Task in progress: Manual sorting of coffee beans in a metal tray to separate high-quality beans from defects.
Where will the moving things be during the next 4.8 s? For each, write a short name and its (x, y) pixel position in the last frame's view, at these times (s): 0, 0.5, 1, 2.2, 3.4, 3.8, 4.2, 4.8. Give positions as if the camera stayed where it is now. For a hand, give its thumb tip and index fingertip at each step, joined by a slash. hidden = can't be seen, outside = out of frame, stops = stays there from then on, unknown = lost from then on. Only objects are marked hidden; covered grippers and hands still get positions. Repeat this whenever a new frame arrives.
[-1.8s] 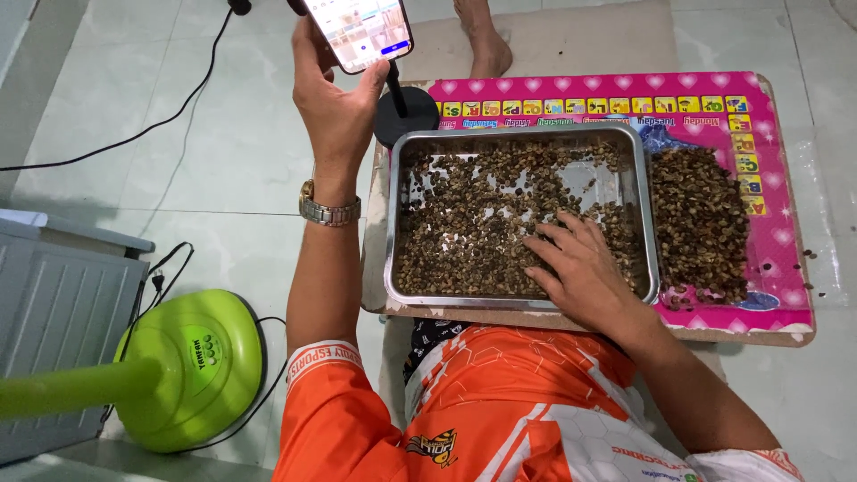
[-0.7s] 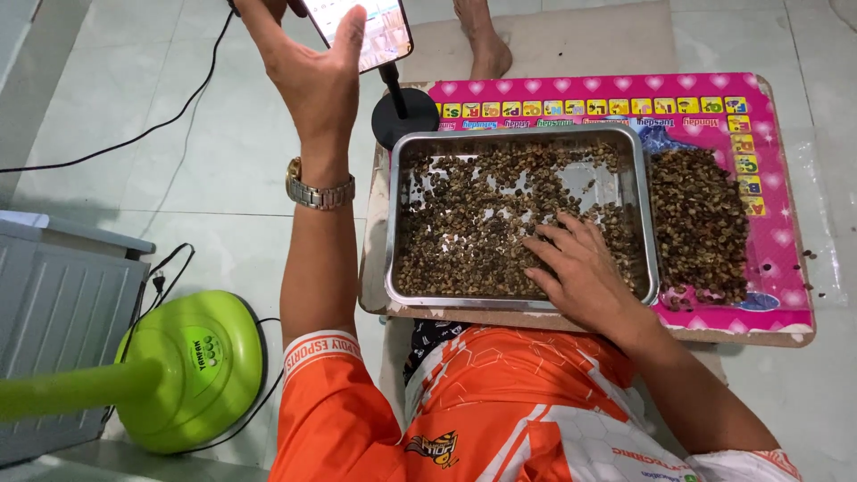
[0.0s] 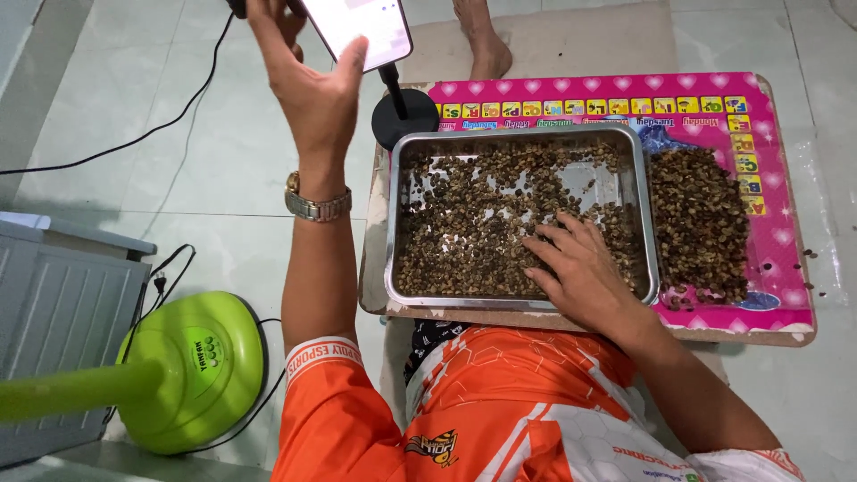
left hand: (363, 39)/outside (380, 48)/outside (391, 22)/outside (370, 63)/(264, 5) (357, 50)/outside (401, 25)/outside (388, 39)/(246, 4) (337, 53)/(211, 5)

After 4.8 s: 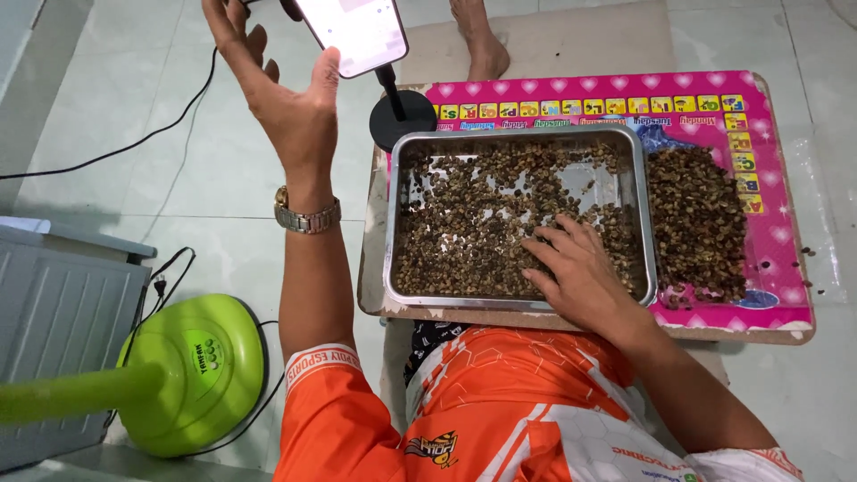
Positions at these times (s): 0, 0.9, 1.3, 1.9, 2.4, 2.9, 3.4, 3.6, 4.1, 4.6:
left hand: (337, 54)/(210, 7) (334, 52)/(218, 4) (381, 30)/outside (384, 30)/outside (392, 20)/outside (381, 37)/(237, 1) (444, 210)/(442, 205) (466, 274)/(463, 265) (486, 244)/(491, 244) (474, 267)/(472, 263)
right hand: (528, 274)/(525, 243) (528, 275)/(524, 243) (528, 275)/(524, 242) (527, 275)/(524, 243) (528, 276)/(524, 243) (527, 275)/(524, 242) (532, 261)/(532, 238) (517, 266)/(516, 257) (521, 242)/(518, 240) (505, 266)/(504, 252)

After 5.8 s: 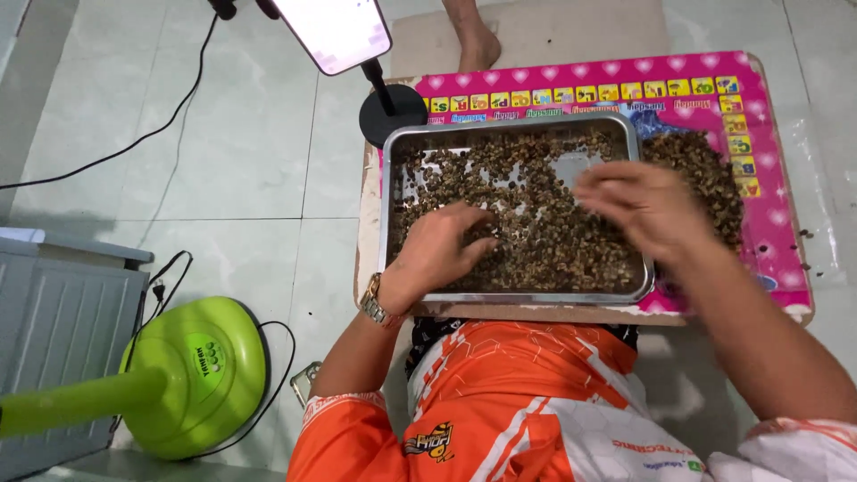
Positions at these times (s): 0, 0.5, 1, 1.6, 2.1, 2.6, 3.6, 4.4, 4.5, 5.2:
left hand: (490, 242)/(488, 217) (458, 248)/(458, 226) (476, 256)/(481, 248) (475, 236)/(478, 235) (478, 248)/(470, 240) (484, 238)/(486, 234) (393, 223)/(378, 199) (448, 186)/(444, 165) (453, 192)/(448, 171) (480, 233)/(479, 231)
right hand: (609, 183)/(597, 171) (632, 197)/(625, 171) (511, 255)/(507, 244) (579, 193)/(575, 186) (684, 174)/(698, 160) (513, 258)/(517, 242) (505, 184)/(513, 144) (480, 218)/(484, 184) (481, 229)/(484, 196) (513, 235)/(504, 233)

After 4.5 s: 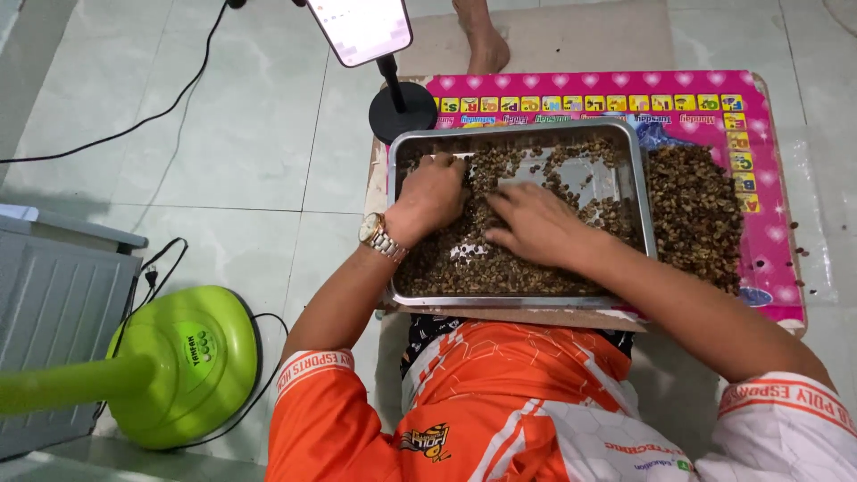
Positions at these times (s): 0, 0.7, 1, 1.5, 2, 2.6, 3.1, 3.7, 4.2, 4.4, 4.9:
left hand: (459, 196)/(455, 175) (487, 238)/(485, 236) (485, 243)/(478, 247) (497, 236)/(491, 247) (477, 274)/(475, 266) (461, 248)/(465, 248) (462, 269)/(472, 260) (473, 245)/(475, 244) (501, 235)/(501, 231) (501, 232)/(502, 229) (345, 76)/(304, 36)
right hand: (487, 234)/(490, 202) (519, 242)/(510, 240) (528, 237)/(508, 232) (510, 244)/(499, 226) (513, 245)/(529, 250) (688, 173)/(703, 179) (571, 232)/(579, 215) (514, 245)/(518, 241) (523, 229)/(517, 220) (522, 227)/(512, 216) (529, 235)/(516, 224)

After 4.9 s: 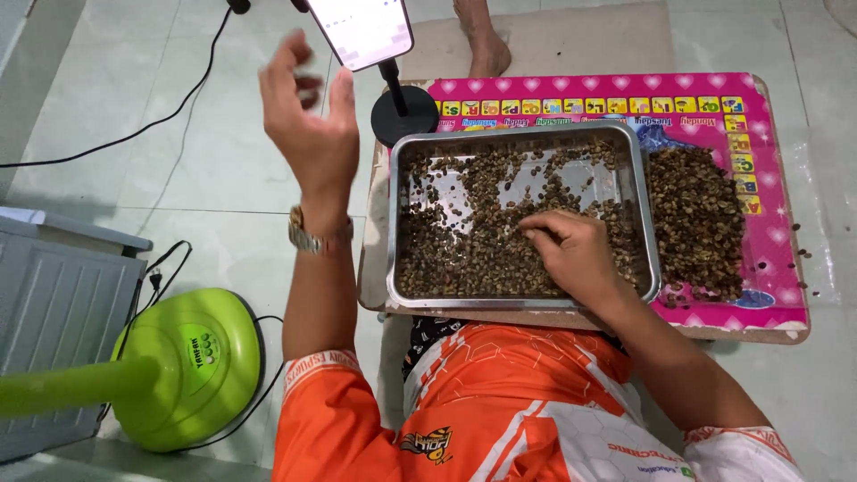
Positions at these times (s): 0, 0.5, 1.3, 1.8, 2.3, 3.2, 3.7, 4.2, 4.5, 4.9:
left hand: (350, 77)/(311, 37) (355, 29)/(323, 7) (358, 40)/outside outside (330, 22)/outside unknown
right hand: (532, 234)/(519, 224) (530, 236)/(519, 225) (532, 234)/(520, 226) (530, 239)/(515, 228) (544, 231)/(530, 222) (539, 237)/(524, 232) (540, 234)/(524, 229) (561, 231)/(537, 217) (557, 233)/(535, 225) (517, 265)/(515, 242)

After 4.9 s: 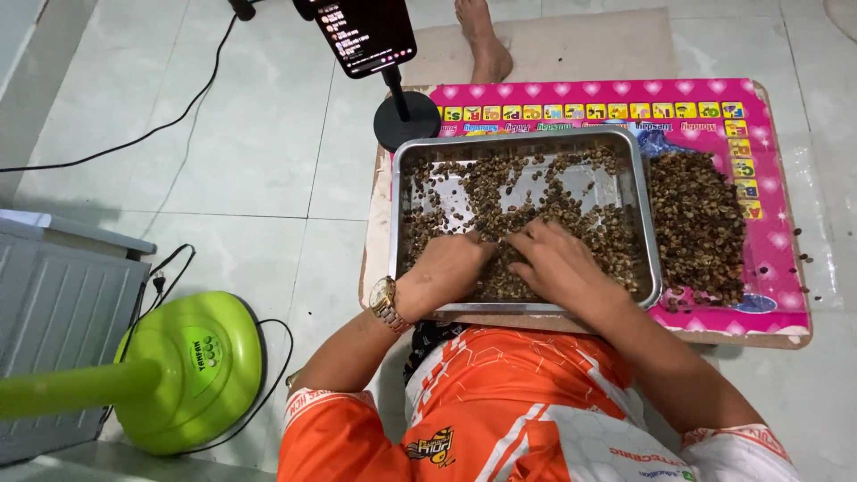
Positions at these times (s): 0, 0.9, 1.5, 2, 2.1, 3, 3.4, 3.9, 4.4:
left hand: (471, 264)/(484, 257) (498, 275)/(505, 260) (496, 273)/(496, 256) (494, 255)/(502, 240) (498, 270)/(499, 247) (494, 269)/(493, 254) (497, 276)/(497, 252) (490, 273)/(498, 268) (498, 286)/(495, 265)
right hand: (517, 265)/(514, 242) (540, 236)/(538, 220) (531, 252)/(525, 239) (526, 253)/(515, 245) (528, 252)/(516, 243) (685, 200)/(672, 180) (664, 211)/(657, 190) (520, 284)/(522, 268) (526, 263)/(527, 258)

